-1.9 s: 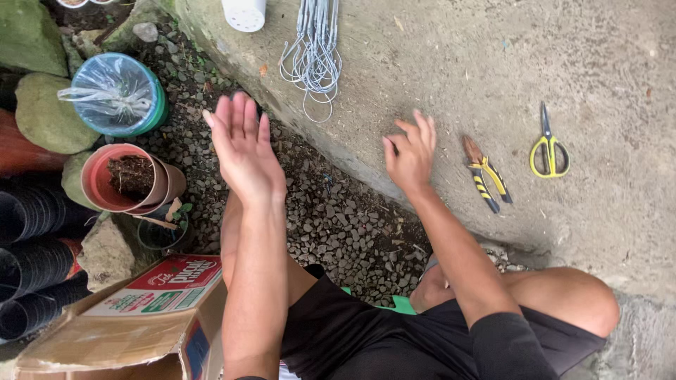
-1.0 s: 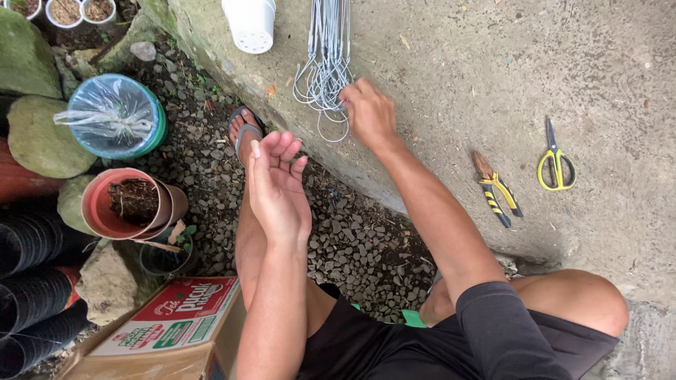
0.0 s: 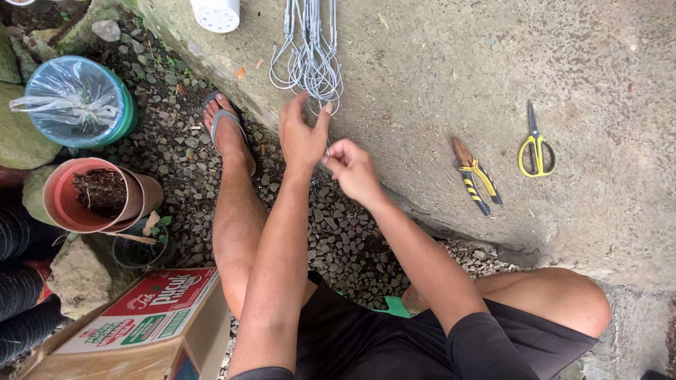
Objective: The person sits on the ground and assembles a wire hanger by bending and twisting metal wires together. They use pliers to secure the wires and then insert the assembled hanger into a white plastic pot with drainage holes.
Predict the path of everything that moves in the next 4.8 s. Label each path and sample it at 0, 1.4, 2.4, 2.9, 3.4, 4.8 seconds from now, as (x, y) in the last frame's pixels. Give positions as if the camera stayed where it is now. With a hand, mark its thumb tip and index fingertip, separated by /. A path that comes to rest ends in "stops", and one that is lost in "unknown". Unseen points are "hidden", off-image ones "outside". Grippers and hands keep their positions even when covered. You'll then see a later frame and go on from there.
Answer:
three-strand wire hanger with hook: (322, 148) (477, 299) outside outside (605, 285) (552, 306)
left hand: (331, 97)/(304, 79) (329, 101)/(297, 78) outside (673, 292)/outside (659, 371)/outside (578, 350)/(653, 352)
right hand: (308, 145)/(313, 145) (491, 378)/(503, 379) outside outside (521, 297)/(532, 291) (498, 327)/(515, 320)

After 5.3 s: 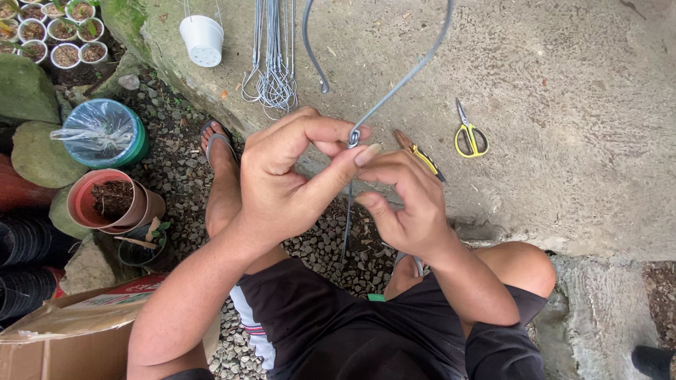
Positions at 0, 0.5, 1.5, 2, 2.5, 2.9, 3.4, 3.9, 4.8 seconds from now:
three-strand wire hanger with hook: (353, 141) (356, 146) (332, 137) (336, 135) (349, 129) (342, 128) (295, 113) (288, 110) (369, 124)
left hand: (363, 154)/(355, 136) (369, 157)/(363, 131) (345, 145)/(343, 121) (349, 151)/(345, 102) (355, 144)/(360, 110) (349, 138)/(346, 115) (298, 118)/(290, 100) (294, 114)/(284, 101) (356, 154)/(350, 123)
right hand: (354, 197)/(367, 175) (348, 186)/(354, 181) (339, 180)/(343, 174) (362, 167)/(350, 160) (354, 184)/(355, 172) (335, 194)/(343, 183) (316, 190)/(320, 186) (319, 207)/(322, 202) (367, 224)/(361, 219)

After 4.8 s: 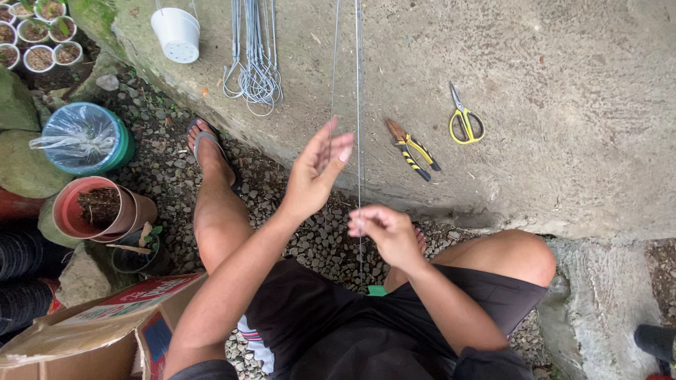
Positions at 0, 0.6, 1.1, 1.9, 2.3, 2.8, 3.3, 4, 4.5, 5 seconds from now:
three-strand wire hanger with hook: (358, 116) (345, 120) (347, 113) (349, 146) (346, 161) (345, 177) stops
yellow and black pliers: (409, 147) (409, 147) (409, 147) (404, 136) (410, 145) (401, 245) (398, 243) (397, 244) (390, 247) (384, 244)
left hand: (344, 151)/(336, 118) (334, 177)/(335, 170) (340, 169)/(336, 155) (355, 207)/(364, 198) (350, 212)/(361, 204) (347, 216)/(360, 216) (349, 219)/(361, 222) (349, 220)/(361, 224) (347, 221)/(357, 228) (348, 220)/(354, 229)
right hand: (361, 221)/(354, 216) (335, 104)/(332, 106) (331, 80)/(329, 83) (399, 159)/(420, 135) (410, 164)/(423, 155) (414, 258)/(403, 251) (412, 253)/(401, 247) (409, 254)/(405, 250) (397, 259)/(392, 245) (398, 243)/(391, 224)

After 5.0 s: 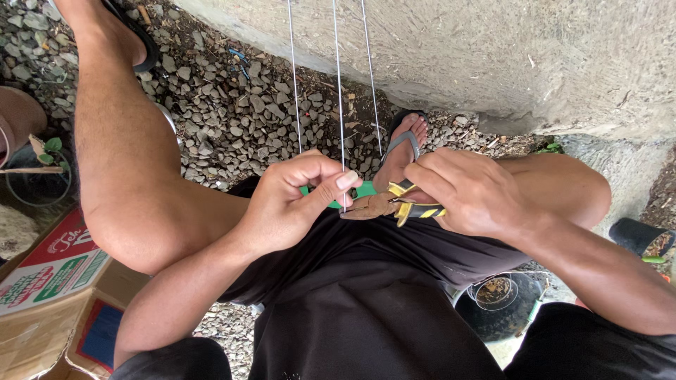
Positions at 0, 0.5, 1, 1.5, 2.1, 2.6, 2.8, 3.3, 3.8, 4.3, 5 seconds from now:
three-strand wire hanger with hook: (340, 93) (334, 92) (330, 89) (329, 84) (330, 88) (330, 87) (332, 87) (330, 88) (323, 86) (312, 72) (300, 31)
yellow and black pliers: (396, 203) (393, 194) (395, 209) (390, 202) (390, 205) (391, 207) (393, 208) (388, 206) (408, 155) outside outside
left hand: (346, 180)/(354, 187) (344, 176)/(351, 185) (338, 176)/(350, 176) (336, 179)/(347, 183) (336, 184)/(345, 189) (337, 186)/(342, 194) (338, 185)/(339, 198) (333, 183)/(337, 192) (328, 171)/(338, 176) (320, 173)/(332, 161) (313, 154)/(324, 150)
right hand: (414, 196)/(409, 174) (409, 190)/(433, 179) (418, 233)/(403, 230) (415, 213)/(410, 224) (414, 211)/(447, 217) (413, 214)/(451, 219) (412, 227)/(438, 234) (400, 230)/(423, 214) (418, 179)/(410, 170) (407, 45)/(445, 26) (294, 115)/(302, 107)

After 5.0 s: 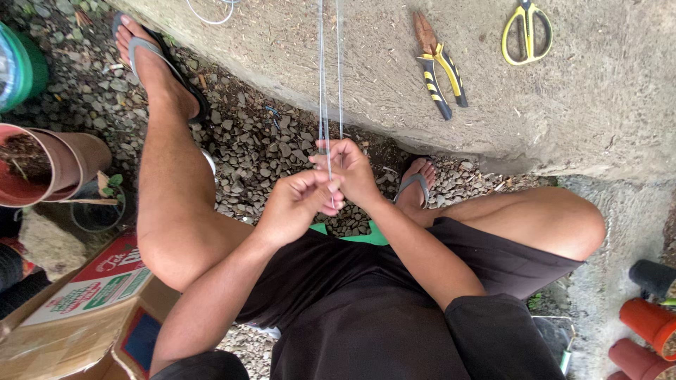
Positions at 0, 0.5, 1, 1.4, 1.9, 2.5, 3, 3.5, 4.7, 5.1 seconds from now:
three-strand wire hanger with hook: (325, 90) (335, 61) (354, 66) (351, 86) (353, 93) (358, 113) (359, 125) stops
yellow and black pliers: (436, 63) (436, 63) (436, 63) (436, 63) (433, 57) (423, 204) (412, 206) (411, 207) (406, 208) (409, 202)
left hand: (332, 185)/(342, 182) (314, 169)/(326, 167) (328, 157)/(304, 131) (359, 139)/(367, 134) (354, 158)/(368, 148) (361, 175)/(373, 166) (360, 181)/(372, 177) (360, 181)/(371, 178) (360, 185)/(364, 187) (362, 191)/(366, 192)
right hand: (317, 154)/(324, 147) (336, 141)/(332, 139) (351, 141)/(358, 147) (393, 130)/(398, 125) (419, 63)/(462, 36) (433, 228)/(433, 221) (425, 225)/(415, 219) (424, 226)/(413, 214) (420, 223)/(424, 209) (423, 198)/(438, 195)

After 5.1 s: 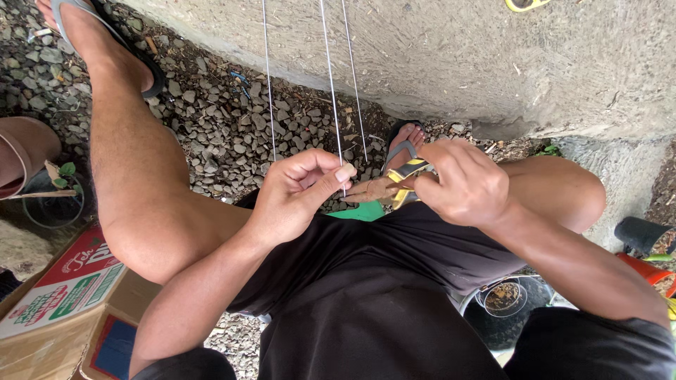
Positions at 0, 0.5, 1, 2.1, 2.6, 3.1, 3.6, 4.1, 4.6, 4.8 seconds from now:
three-strand wire hanger with hook: (333, 93) (327, 95) (319, 98) (322, 96) stops
yellow and black pliers: (397, 183) (392, 187) (386, 196) (385, 199) (382, 201) (383, 199) (381, 202) (382, 198) (379, 191) (381, 191)
left hand: (344, 175)/(349, 176) (338, 171)/(344, 171) (329, 179)/(335, 178) (331, 181)/(340, 181) (331, 182)/(342, 179) (330, 183)/(341, 179) (329, 183)/(335, 188) (329, 182)/(334, 185) (330, 178)/(335, 179) (331, 176)/(337, 177)
right hand: (413, 178)/(430, 175) (405, 207)/(402, 187) (392, 201)/(410, 220) (396, 202)/(425, 215) (395, 204)/(426, 216) (396, 205)/(427, 214) (404, 233)/(427, 218) (396, 227)/(415, 207) (392, 215)/(400, 199) (395, 217)/(405, 200)

